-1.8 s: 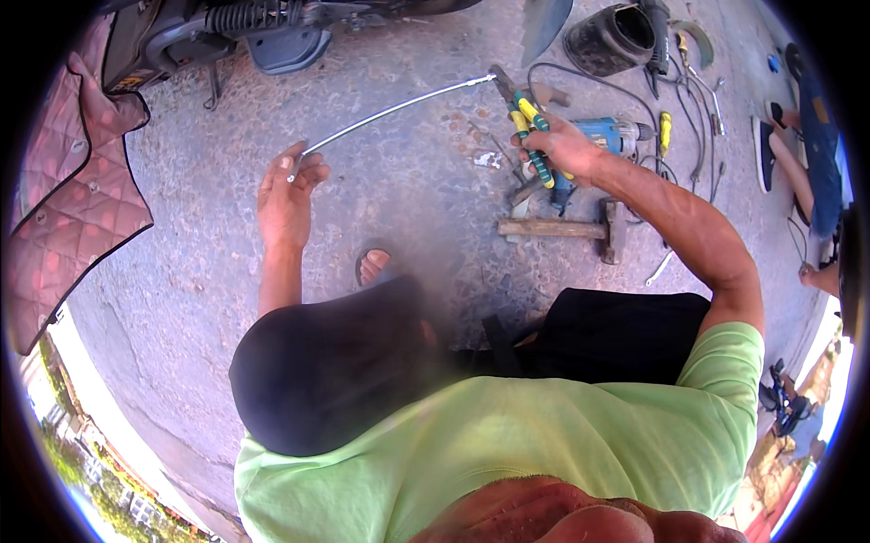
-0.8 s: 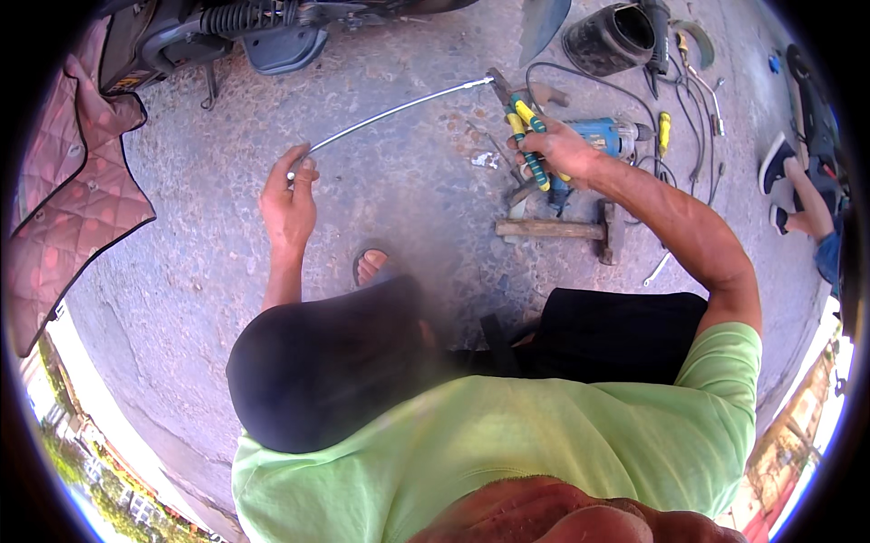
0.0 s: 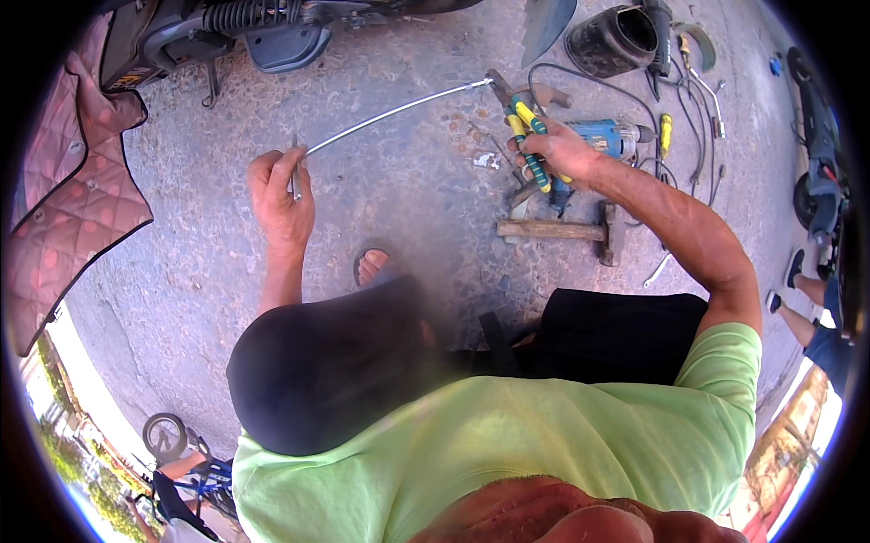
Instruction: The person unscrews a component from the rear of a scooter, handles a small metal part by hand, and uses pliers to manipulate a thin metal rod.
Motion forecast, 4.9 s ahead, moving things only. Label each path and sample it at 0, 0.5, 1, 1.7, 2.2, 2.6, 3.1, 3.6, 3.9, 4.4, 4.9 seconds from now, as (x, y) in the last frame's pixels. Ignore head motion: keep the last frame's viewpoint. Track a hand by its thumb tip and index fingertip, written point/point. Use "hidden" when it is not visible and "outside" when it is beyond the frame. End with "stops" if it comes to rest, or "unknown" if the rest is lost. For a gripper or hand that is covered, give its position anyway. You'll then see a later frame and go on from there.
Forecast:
left hand: (297, 163)/(299, 146) (298, 164)/(290, 141) (299, 161)/(300, 142) (290, 157)/(272, 133) (302, 164)/(305, 147) (303, 163)/(303, 140) (302, 167)/(289, 142) (321, 176)/(317, 160) (307, 158)/(309, 137) (303, 168)/(301, 138) (305, 168)/(293, 132)

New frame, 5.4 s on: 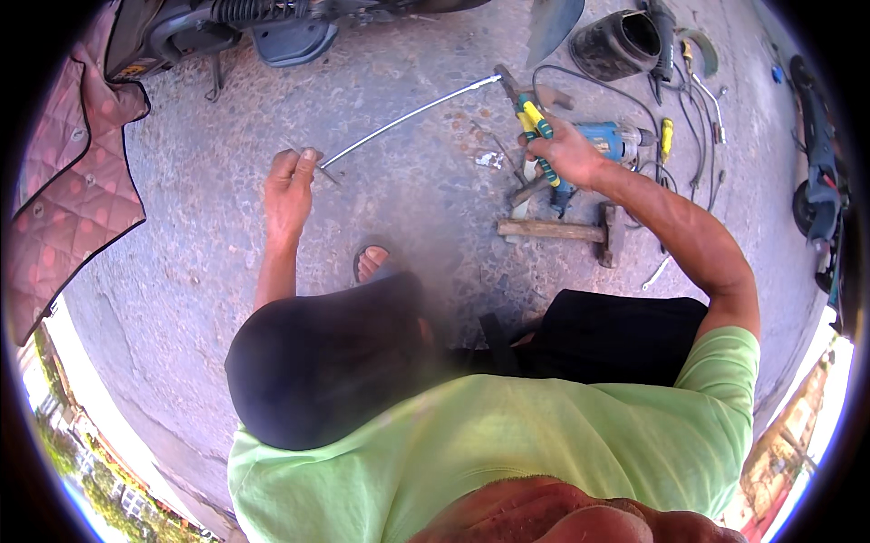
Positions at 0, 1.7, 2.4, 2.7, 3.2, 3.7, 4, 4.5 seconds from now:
yellow and green handled pliers: (529, 119) (462, 148) (389, 180) (384, 179) (377, 176) stops
small metal part: (499, 75) (418, 111) (356, 147) (352, 147) stops
left hand: (310, 154)/(311, 150) (414, 128)/(406, 110) (355, 152)/(351, 148) (352, 154)/(349, 152) (345, 147)/(345, 144) (340, 147)/(341, 146) stops
right hand: (525, 142)/(523, 129) (469, 184)/(457, 160) (390, 212)/(391, 198) (390, 209)/(388, 196) (382, 210)/(381, 192) stops

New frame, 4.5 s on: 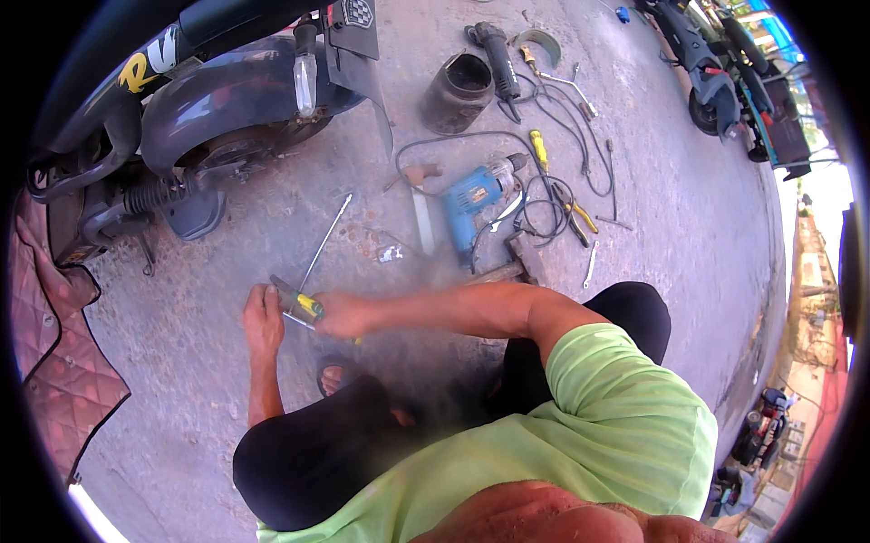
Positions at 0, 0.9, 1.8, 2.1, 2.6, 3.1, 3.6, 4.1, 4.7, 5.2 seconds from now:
yellow and green handled pliers: (306, 304) (307, 299) (314, 301) (317, 296) (317, 295) (316, 295) (323, 295) (331, 288) (350, 303) (349, 298)
small metal part: (272, 285) (276, 278) (282, 277) (283, 275) (284, 271) (282, 274) (287, 275) (274, 277) (263, 278) (257, 282)
left hand: (271, 291)/(271, 291) (274, 282)/(274, 284) (282, 281)/(283, 284) (281, 277)/(279, 278) (284, 277)/(284, 277) (279, 274)/(288, 280) (286, 276)/(290, 278) (272, 277)/(276, 277) (263, 281)/(258, 275) (257, 282)/(252, 276)
right hand: (319, 330)/(313, 315) (321, 324)/(314, 312) (325, 322)/(322, 310) (326, 316)/(322, 303) (327, 316)/(325, 304) (327, 316)/(322, 294) (336, 316)/(326, 297) (346, 304)/(337, 297) (366, 312)/(361, 299) (379, 313)/(368, 292)

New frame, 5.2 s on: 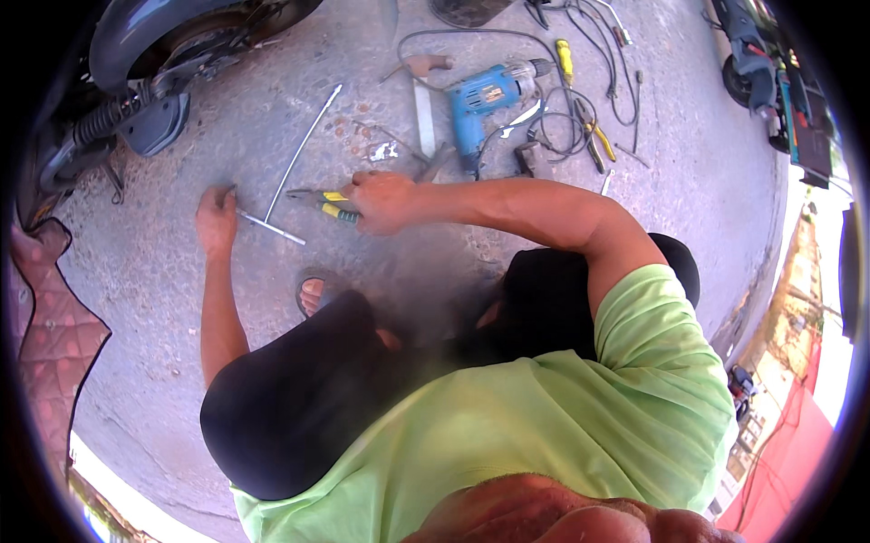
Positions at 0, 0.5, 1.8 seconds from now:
small metal part: (230, 191) (231, 185) (294, 187)
black power cord with plug: (604, 52) (623, 59) (631, 82)
left hand: (230, 191)/(224, 186) (228, 197)/(230, 188) (300, 201)/(299, 184)
right hand: (364, 221)/(353, 196) (580, 100)/(574, 90) (661, 130)/(664, 130)

